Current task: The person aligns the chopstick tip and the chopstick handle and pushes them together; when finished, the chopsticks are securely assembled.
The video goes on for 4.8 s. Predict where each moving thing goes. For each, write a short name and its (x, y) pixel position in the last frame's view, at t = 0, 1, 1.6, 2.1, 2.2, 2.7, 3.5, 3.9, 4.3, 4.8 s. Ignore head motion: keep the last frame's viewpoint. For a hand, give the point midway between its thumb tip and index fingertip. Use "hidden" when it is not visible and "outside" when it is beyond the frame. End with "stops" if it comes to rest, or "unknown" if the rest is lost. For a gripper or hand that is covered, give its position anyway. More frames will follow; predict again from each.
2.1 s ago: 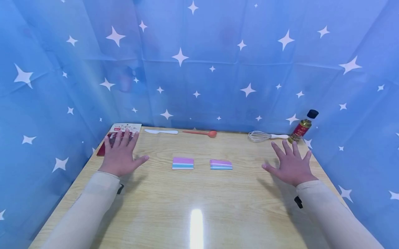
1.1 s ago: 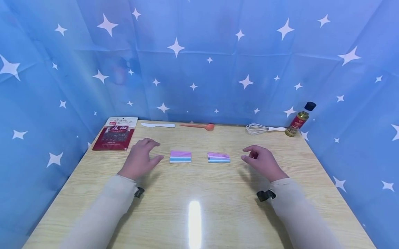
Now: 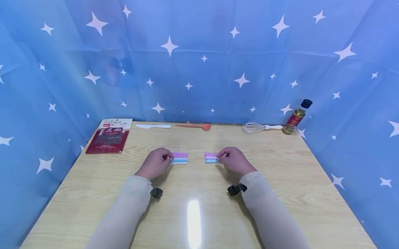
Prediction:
white chopstick handle: (178, 164) (178, 164) (178, 164) (177, 163) (177, 163) (177, 165) (182, 159) (184, 158) stops
white chopstick tip: (213, 163) (213, 163) (213, 163) (213, 163) (213, 163) (213, 163) (211, 155) (204, 156) stops
left hand: (178, 160) (177, 165) (175, 164) (174, 163) (173, 164) (172, 167) (179, 162) (180, 161) stops
right hand: (223, 159) (223, 162) (224, 162) (224, 162) (225, 162) (225, 163) (221, 160) (214, 155) stops

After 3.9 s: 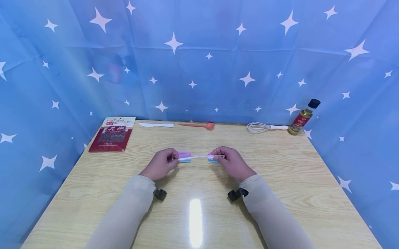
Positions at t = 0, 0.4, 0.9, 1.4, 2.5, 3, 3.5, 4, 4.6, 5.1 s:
white chopstick handle: (187, 158) (187, 157) (187, 156) (188, 156) (187, 156) (186, 155) (186, 154) (186, 155) (186, 154) (165, 144)
white chopstick tip: (208, 156) (208, 155) (207, 153) (207, 154) (208, 156) (208, 154) (208, 155) (207, 155) (208, 153) (184, 140)
left hand: (183, 161) (183, 161) (184, 159) (184, 158) (185, 157) (184, 155) (184, 155) (184, 156) (183, 155) (161, 147)

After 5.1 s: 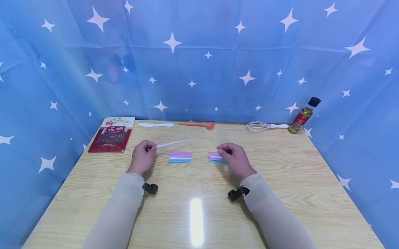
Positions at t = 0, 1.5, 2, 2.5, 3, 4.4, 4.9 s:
white chopstick handle: (165, 145) (158, 149) stops
white chopstick tip: (184, 140) (176, 142) stops
left hand: (160, 147) (173, 154) (178, 159) (178, 160) (178, 160) (175, 162) (179, 157)
right hand: (223, 149) (224, 155) (226, 160) (227, 160) (228, 160) (229, 162) (222, 157)

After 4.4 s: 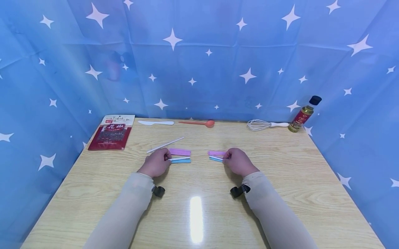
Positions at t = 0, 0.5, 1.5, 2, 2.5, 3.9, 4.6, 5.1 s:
white chopstick handle: (180, 158) (183, 154) (185, 155) (185, 154) (185, 154) (187, 154) (181, 150) (162, 141)
white chopstick tip: (218, 158) (212, 155) (206, 153) (206, 153) (206, 154) (208, 153) (204, 150) (181, 135)
left hand: (175, 160) (179, 155) (183, 156) (183, 156) (183, 156) (185, 155) (178, 150) (157, 143)
right hand: (229, 161) (222, 156) (219, 154) (218, 154) (218, 154) (219, 155) (220, 151) (222, 150)

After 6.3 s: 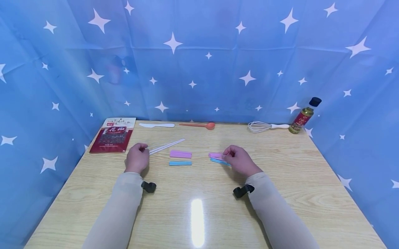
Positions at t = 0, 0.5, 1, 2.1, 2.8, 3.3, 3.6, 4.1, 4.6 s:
blue chopstick handle: (180, 163) (180, 163) (182, 162) (185, 161) (187, 159) (188, 161) (188, 160) (188, 158) (188, 157)
blue chopstick tip: (219, 163) (219, 163) (218, 162) (212, 159) (207, 157) stops
left hand: (152, 147) (174, 155) (178, 163) (181, 163) (183, 161) (184, 161) (185, 161) (185, 160) (186, 157)
right hand: (228, 156) (227, 163) (228, 164) (224, 160) (218, 157) stops

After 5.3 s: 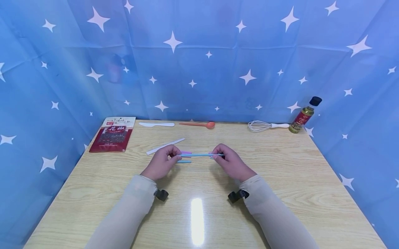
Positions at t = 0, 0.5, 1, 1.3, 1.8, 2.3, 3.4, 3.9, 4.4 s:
blue chopstick handle: (188, 155) (189, 156) (173, 145) (160, 140) (158, 143) (156, 144) stops
blue chopstick tip: (208, 155) (209, 155) (194, 144) (178, 136) (175, 139) stops
left hand: (185, 156) (186, 157) (169, 146) (155, 142) (151, 144) (150, 146) (179, 162) (176, 167) (180, 163)
right hand: (218, 156) (218, 156) (223, 151) (223, 152) (222, 153) (223, 154) (227, 161) (229, 163) (223, 162)

